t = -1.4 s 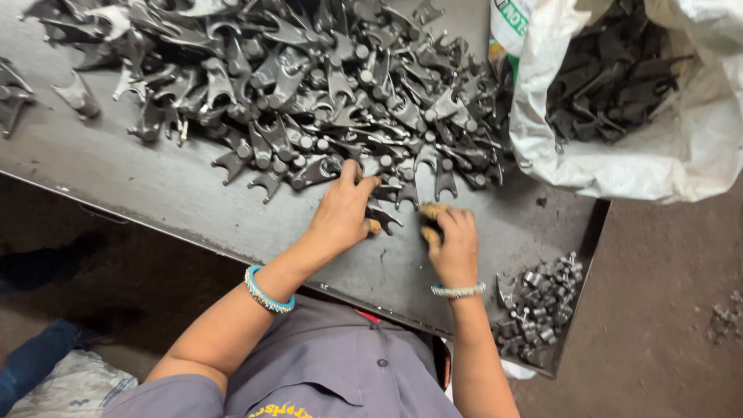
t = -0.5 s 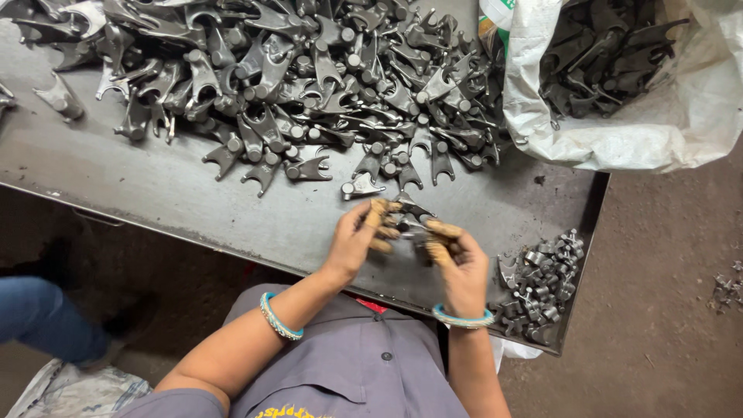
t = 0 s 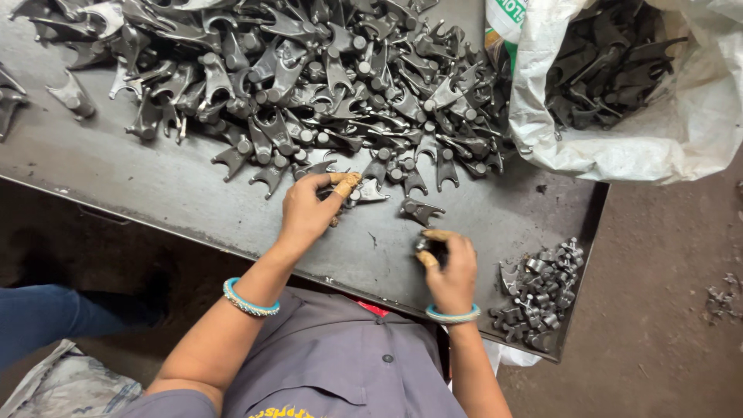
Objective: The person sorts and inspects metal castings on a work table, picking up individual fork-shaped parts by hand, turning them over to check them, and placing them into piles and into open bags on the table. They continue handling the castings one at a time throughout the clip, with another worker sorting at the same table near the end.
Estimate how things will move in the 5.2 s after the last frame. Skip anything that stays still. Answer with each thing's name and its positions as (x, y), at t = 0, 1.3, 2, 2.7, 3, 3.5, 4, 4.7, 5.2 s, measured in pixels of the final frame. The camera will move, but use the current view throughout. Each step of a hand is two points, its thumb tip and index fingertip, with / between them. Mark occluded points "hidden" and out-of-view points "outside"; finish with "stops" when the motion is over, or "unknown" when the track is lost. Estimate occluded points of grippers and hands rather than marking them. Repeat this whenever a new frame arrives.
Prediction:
grey metal fork casting: (330, 195) (357, 200) (348, 229) (374, 240) (386, 246) (370, 238) (595, 67) hidden hidden
grey metal fork casting: (420, 211) (448, 240) (356, 215) (376, 236) (388, 241) (372, 234) (596, 60) hidden hidden
grey metal fork casting: hidden hidden hidden (452, 219) (390, 239) (372, 229) (591, 53) hidden hidden
grey metal fork casting: (447, 170) (447, 170) (447, 170) (447, 170) (447, 170) (441, 178) (645, 104) hidden hidden
grey metal fork casting: hidden hidden hidden hidden hidden hidden hidden (446, 243) (407, 222)
left hand: (342, 191)/(344, 178) (387, 201)/(372, 176) (337, 184)/(370, 193) (373, 213)/(405, 207) (371, 206)/(399, 217) (358, 198)/(393, 205) (609, 81)/(597, 20) (373, 177)/(398, 148) (384, 188)/(405, 190)
right hand: (422, 254)/(432, 238) (463, 239)/(460, 221) (394, 195)/(405, 169) (476, 226)/(465, 220) (431, 203)/(423, 211) (435, 186)/(452, 173) (620, 108)/(659, 106) (448, 258)/(451, 242) (426, 232)/(433, 212)

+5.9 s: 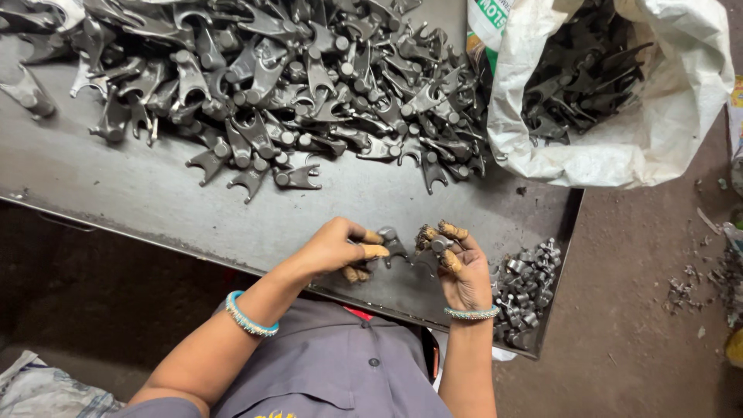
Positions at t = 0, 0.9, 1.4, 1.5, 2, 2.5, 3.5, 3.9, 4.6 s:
grey metal fork casting: (358, 255) (333, 221) (363, 247) (372, 248) (356, 211) (375, 161) (380, 213) (357, 186) (430, 144)
grey metal fork casting: (392, 245) (404, 234) (423, 252) (410, 241) (361, 206) (380, 153) (383, 214) (357, 187) (439, 142)
grey metal fork casting: hidden hidden hidden hidden hidden (412, 227) (368, 216) (339, 191) (426, 140)
grey metal fork casting: hidden hidden hidden hidden hidden hidden hidden (407, 216) (457, 192)
left hand: (382, 251)/(383, 245) (330, 182)/(354, 192) (366, 209)/(386, 220) (376, 210)/(394, 219) (346, 171)/(375, 179) (361, 116)/(393, 121) (374, 171)/(406, 188) (342, 148)/(375, 150) (412, 93)/(445, 108)
right hand: (447, 256)/(446, 228) (388, 241)/(410, 221) (437, 249)/(429, 223) (416, 241)/(415, 219) (429, 174)/(434, 161) (407, 254)/(434, 239) (437, 205)/(440, 193) (419, 230)/(421, 207) (488, 202)/(469, 195)

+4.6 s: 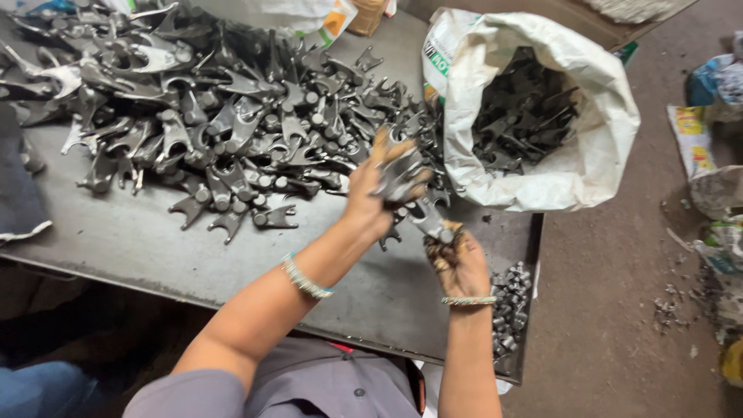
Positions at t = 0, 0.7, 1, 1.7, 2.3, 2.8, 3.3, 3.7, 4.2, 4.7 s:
grey metal fork casting: (432, 223) (447, 230) (417, 242) (519, 146) hidden hidden hidden hidden hidden hidden
grey metal fork casting: hidden hidden hidden (421, 214) (427, 238) (406, 261) (342, 240) (349, 238) (331, 250) (358, 258)
grey metal fork casting: hidden hidden hidden (391, 202) (391, 202) (391, 202) (393, 202) (422, 230) (333, 249) (358, 254)
grey metal fork casting: hidden (389, 233) (389, 233) (389, 233) (389, 233) (389, 233) (389, 233) (389, 233) (394, 234) (412, 256)
left hand: (380, 136)/(412, 147) (427, 182)/(427, 176) (375, 226)/(389, 227) (375, 211)/(377, 180) (363, 224)/(381, 180) (371, 243)/(371, 215) (344, 219)/(355, 220) (345, 220)/(353, 207) (316, 208)/(352, 219) (354, 213)/(382, 224)
right hand: (461, 231)/(444, 226) (475, 238)/(464, 235) (435, 258)/(436, 251) (502, 192)/(535, 188) (420, 255)/(443, 231) (431, 274)/(415, 258) (389, 214)/(404, 195) (433, 231)/(428, 224) (383, 247)/(395, 220) (421, 256)/(425, 240)

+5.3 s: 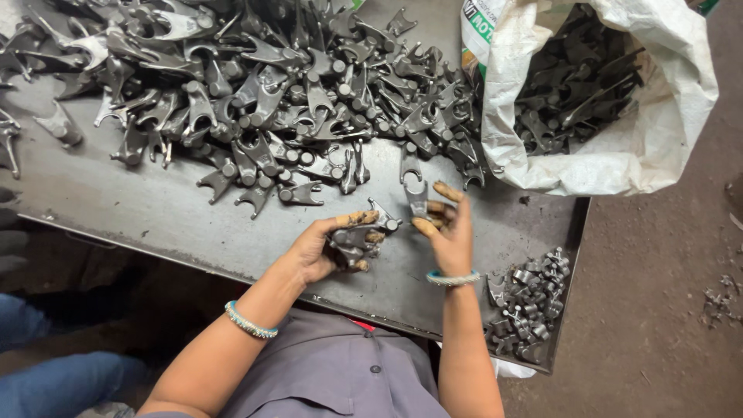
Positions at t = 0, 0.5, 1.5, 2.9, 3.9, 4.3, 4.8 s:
grey metal fork casting: (352, 246) (387, 249) (411, 196) hidden hidden hidden hidden
grey metal fork casting: (352, 243) (387, 245) (412, 192) hidden hidden hidden hidden
grey metal fork casting: (352, 239) (388, 243) (418, 188) hidden hidden hidden hidden
grey metal fork casting: (417, 200) (430, 226) (446, 179) hidden hidden hidden hidden
grey metal fork casting: (384, 216) (384, 216) (480, 195) hidden hidden hidden hidden
bunch of metal fork castings: hidden (227, 139) (227, 139) (229, 138) (386, 225) (401, 202) (401, 202)
grey metal fork casting: hidden hidden hidden hidden (433, 250) (436, 255) (454, 261)
left hand: (350, 216)/(374, 214) (383, 211)/(410, 217) (401, 164)/(428, 159) (250, 189)/(204, 119) (343, 259)/(345, 182) (348, 258)/(355, 198) (348, 224)/(355, 182)
right hand: (415, 219)/(434, 188) (450, 234)/(436, 222) (507, 203)/(493, 193) (239, 159)/(232, 109) (426, 269)/(455, 238) (433, 267)/(458, 252) (467, 270)/(464, 260)

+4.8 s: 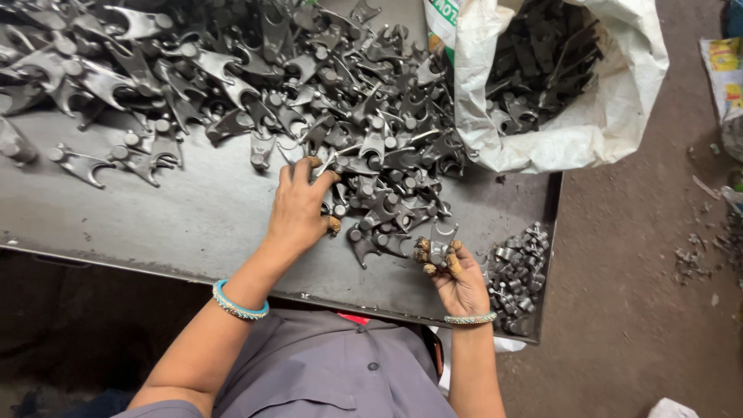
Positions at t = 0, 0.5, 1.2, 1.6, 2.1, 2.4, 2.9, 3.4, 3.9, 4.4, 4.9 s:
grey metal fork casting: (439, 246) (464, 261) hidden hidden hidden hidden hidden hidden hidden hidden hidden
grey metal fork casting: hidden hidden hidden (419, 214) (419, 237) (366, 229) (352, 209) (349, 219) (348, 226) (355, 241) (363, 251)
grey metal fork casting: hidden hidden hidden hidden hidden (436, 204) (430, 213) (354, 214) (355, 221) (358, 236) (367, 248)
grey metal fork casting: hidden hidden hidden hidden hidden hidden hidden (420, 223) (447, 243) (359, 230) (368, 243)
left hand: (331, 220)/(334, 177) (309, 211)/(308, 177) (361, 264)/(355, 236) (373, 251)/(359, 226) (383, 236)/(392, 235) (349, 205)/(369, 210) (331, 173)/(376, 190) (340, 192)/(360, 195) (340, 198)/(363, 201) (344, 206)/(369, 210) (350, 217)/(383, 224)
right hand: (452, 253)/(448, 244) (463, 270)/(469, 257) (538, 336)/(550, 323) (432, 224)/(422, 199) (433, 255)/(430, 237) (434, 218)/(449, 195) (457, 221)/(443, 208) (421, 238)/(437, 214) (431, 247)/(446, 230) (414, 239)/(415, 217) (409, 241)/(416, 220)

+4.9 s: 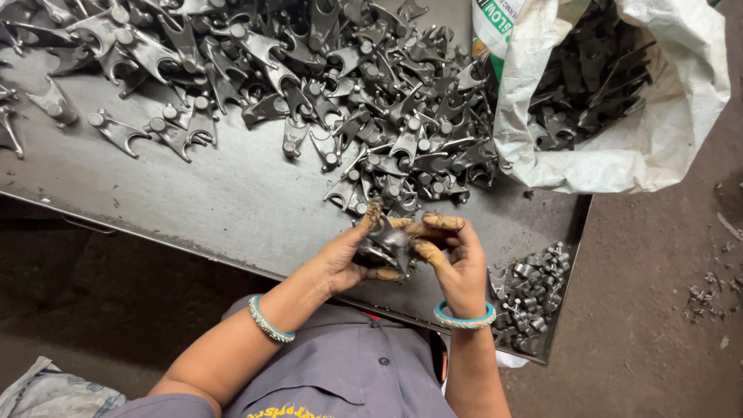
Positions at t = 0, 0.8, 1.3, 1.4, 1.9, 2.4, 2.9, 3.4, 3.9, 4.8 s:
grey metal fork casting: (378, 250) (358, 250) (361, 267) (357, 264) (350, 263) (419, 232) hidden hidden hidden hidden
grey metal fork casting: (382, 246) (363, 247) (374, 260) (369, 256) (362, 255) (428, 226) hidden hidden hidden hidden
grey metal fork casting: (384, 242) (365, 244) hidden hidden hidden hidden hidden hidden hidden hidden
grey metal fork casting: hidden (431, 260) (376, 240) (373, 236) (365, 236) (433, 214) hidden hidden hidden hidden
grey metal fork casting: hidden hidden (411, 212) (409, 208) (445, 248) (480, 222) hidden hidden hidden hidden
grey metal fork casting: hidden hidden hidden hidden hidden hidden (404, 234) (436, 250) (448, 256) (390, 236)
grey metal fork casting: hidden hidden hidden hidden hidden hidden (375, 247) (377, 249) (418, 244) (412, 253)
left hand: (370, 213)/(401, 224) (351, 213)/(374, 217) (360, 215)/(388, 223) (356, 210)/(385, 219) (344, 210)/(378, 217) (419, 176)/(448, 194) (450, 199)/(453, 168) (362, 255)/(379, 207) (409, 252)/(409, 220) (389, 251)/(396, 207)
right hand: (426, 245)/(435, 225) (444, 260)/(451, 246) (405, 230)/(429, 203) (406, 228)/(432, 204) (439, 263)/(469, 247) (510, 225)/(493, 224) (404, 245)/(419, 219) (425, 263)/(444, 240) (460, 260)/(461, 242) (462, 254)/(490, 237)

